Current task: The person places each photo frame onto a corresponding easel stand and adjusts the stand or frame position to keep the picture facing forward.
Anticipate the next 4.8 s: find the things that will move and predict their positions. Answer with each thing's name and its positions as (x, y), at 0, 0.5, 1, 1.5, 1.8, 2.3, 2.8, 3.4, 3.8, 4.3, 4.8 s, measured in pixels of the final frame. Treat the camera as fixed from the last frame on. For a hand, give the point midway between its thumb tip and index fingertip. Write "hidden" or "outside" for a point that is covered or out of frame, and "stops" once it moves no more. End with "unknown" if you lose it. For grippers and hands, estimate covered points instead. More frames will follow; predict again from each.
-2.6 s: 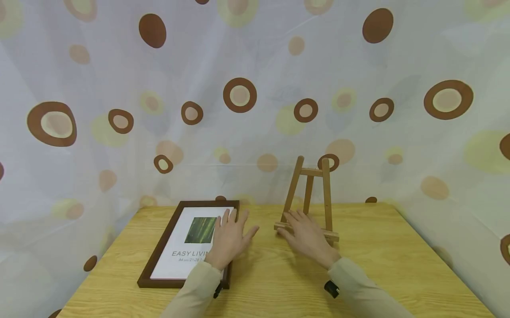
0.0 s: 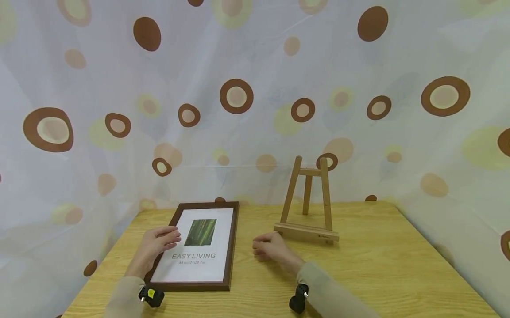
brown photo frame with green picture: (194, 243) (194, 243) (194, 243) (194, 243) (193, 243) (193, 244) (196, 237) (203, 228) (209, 221) (212, 213) (219, 208)
left hand: (187, 228) (164, 235) (162, 245) (165, 250) (165, 252) (164, 255) (164, 252) (171, 246) (175, 246) (180, 245) (191, 242)
right hand: (260, 239) (250, 246) (242, 250) (241, 250) (241, 247) (239, 256) (240, 254) (248, 245) (255, 240) (258, 235) (265, 233)

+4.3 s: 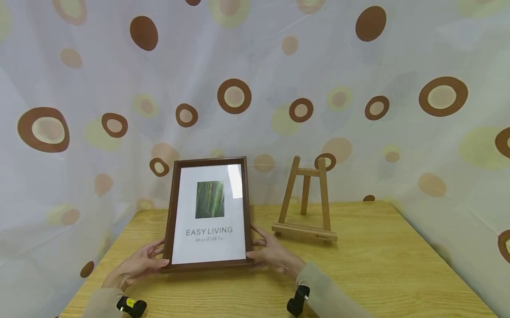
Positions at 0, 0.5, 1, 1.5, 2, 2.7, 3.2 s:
brown photo frame with green picture: (210, 213) (217, 208) (225, 202) (231, 195) (238, 191) (249, 186) (257, 183)
left hand: (178, 245) (189, 242) (196, 237) (203, 231) (210, 226) (221, 221) (229, 219)
right hand: (256, 236) (263, 234) (270, 229) (277, 226) (282, 223) (294, 218) (301, 216)

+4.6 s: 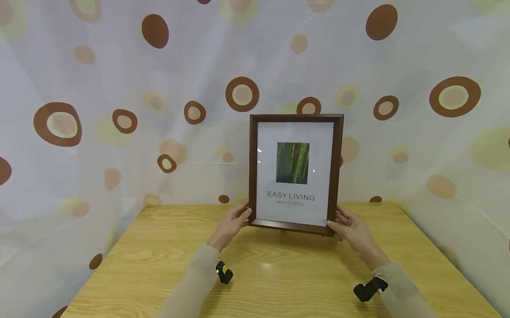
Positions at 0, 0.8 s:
brown photo frame with green picture: (292, 176) (304, 175)
left hand: (257, 203) (267, 201)
right hand: (334, 209) (344, 209)

